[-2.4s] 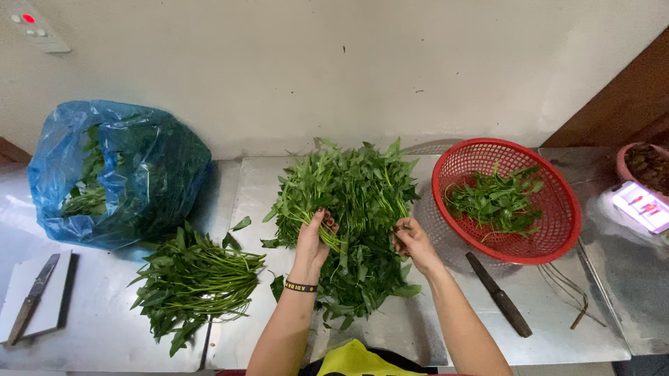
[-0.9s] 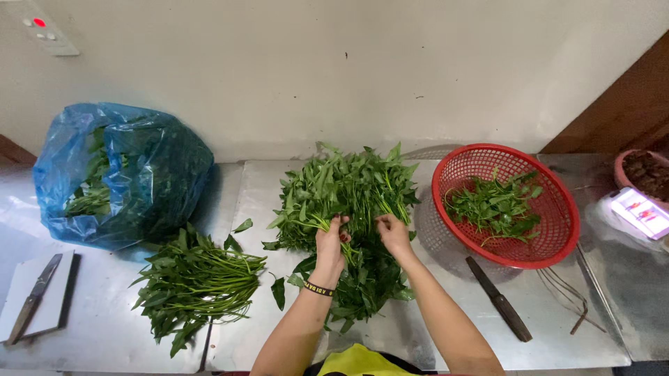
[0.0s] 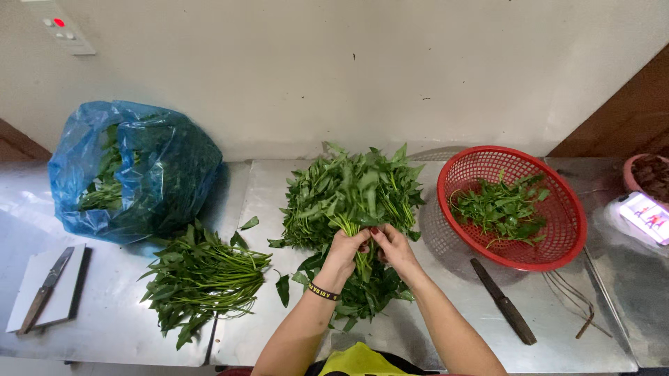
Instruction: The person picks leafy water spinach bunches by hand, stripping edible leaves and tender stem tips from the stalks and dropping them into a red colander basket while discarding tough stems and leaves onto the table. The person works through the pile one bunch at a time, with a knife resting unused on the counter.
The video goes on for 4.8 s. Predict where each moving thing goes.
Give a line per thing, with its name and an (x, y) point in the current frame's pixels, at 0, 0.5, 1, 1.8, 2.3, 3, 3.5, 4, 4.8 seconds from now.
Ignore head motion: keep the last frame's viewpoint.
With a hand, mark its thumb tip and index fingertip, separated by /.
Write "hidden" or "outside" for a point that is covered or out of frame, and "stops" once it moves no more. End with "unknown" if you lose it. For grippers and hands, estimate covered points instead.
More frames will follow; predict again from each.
bunch of water spinach: (352, 209) (333, 208) (304, 208) (339, 204) (343, 203) (307, 207) (315, 205) (341, 202) (337, 201)
left hand: (371, 227)/(371, 226) (348, 211)/(350, 212) (325, 204)/(324, 208) (362, 219)/(363, 221) (364, 222)/(365, 224) (323, 202)/(327, 204) (337, 207)/(340, 208) (359, 217)/(359, 215) (351, 216)/(350, 216)
right hand: (374, 230)/(371, 235) (365, 254)/(368, 252) (371, 220)/(375, 215) (369, 249)/(374, 247) (376, 237)/(375, 228) (370, 245)/(369, 236) (367, 228)/(370, 226) (362, 231)/(364, 226) (363, 268)/(363, 251)

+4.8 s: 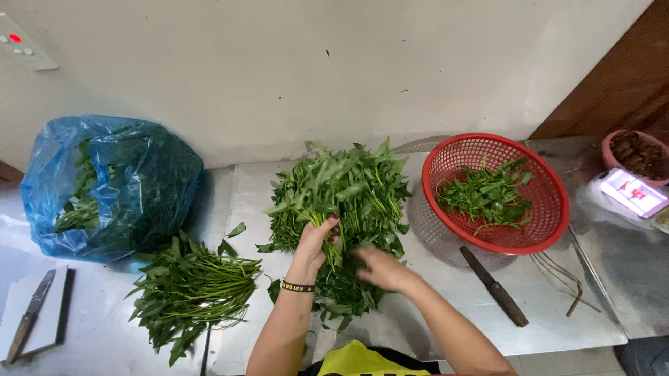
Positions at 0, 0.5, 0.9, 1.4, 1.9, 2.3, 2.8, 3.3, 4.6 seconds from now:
bunch of water spinach: (322, 201) (310, 205) (291, 214) (328, 211) (331, 209) (323, 204) (331, 208) (296, 209) (337, 212)
left hand: (337, 214)/(336, 214) (328, 212)/(328, 212) (309, 204)/(312, 210) (352, 217)/(352, 218) (351, 221)/(352, 222) (347, 222)/(348, 222) (346, 220)/(349, 219) (318, 207)/(320, 209) (354, 230)/(355, 232)
right hand: (354, 265)/(353, 248) (344, 253)/(345, 249) (354, 221)/(358, 216) (365, 247)/(368, 245) (358, 242)/(364, 242) (364, 254)/(365, 249) (355, 248)/(362, 245) (372, 261)/(374, 258) (364, 237)/(366, 234)

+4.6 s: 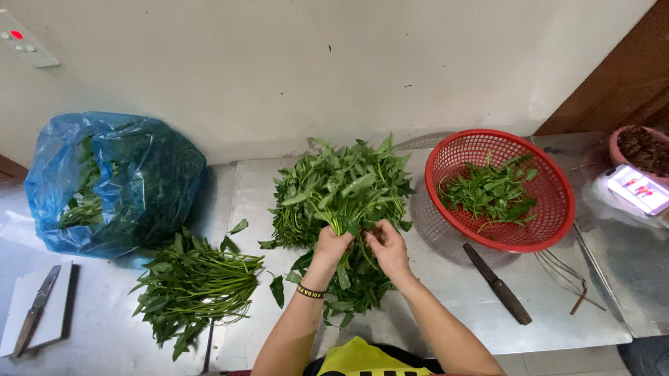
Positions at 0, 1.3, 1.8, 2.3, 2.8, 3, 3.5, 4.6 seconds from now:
bunch of water spinach: (340, 209) (300, 206) (303, 207) (337, 207) (339, 203) (332, 203) stops
left hand: (357, 227)/(358, 229) (316, 209)/(317, 211) (325, 211)/(326, 212) (362, 225)/(364, 222) (360, 225)/(362, 221) (352, 220)/(354, 219) (341, 216)/(343, 215) (342, 219)/(345, 219)
right hand: (366, 234)/(369, 231) (385, 210)/(385, 204) (379, 208)/(383, 204) (368, 238)/(371, 234) (366, 218)/(367, 221) (365, 227)/(368, 225) (365, 250)/(368, 240) (360, 257)/(362, 256)

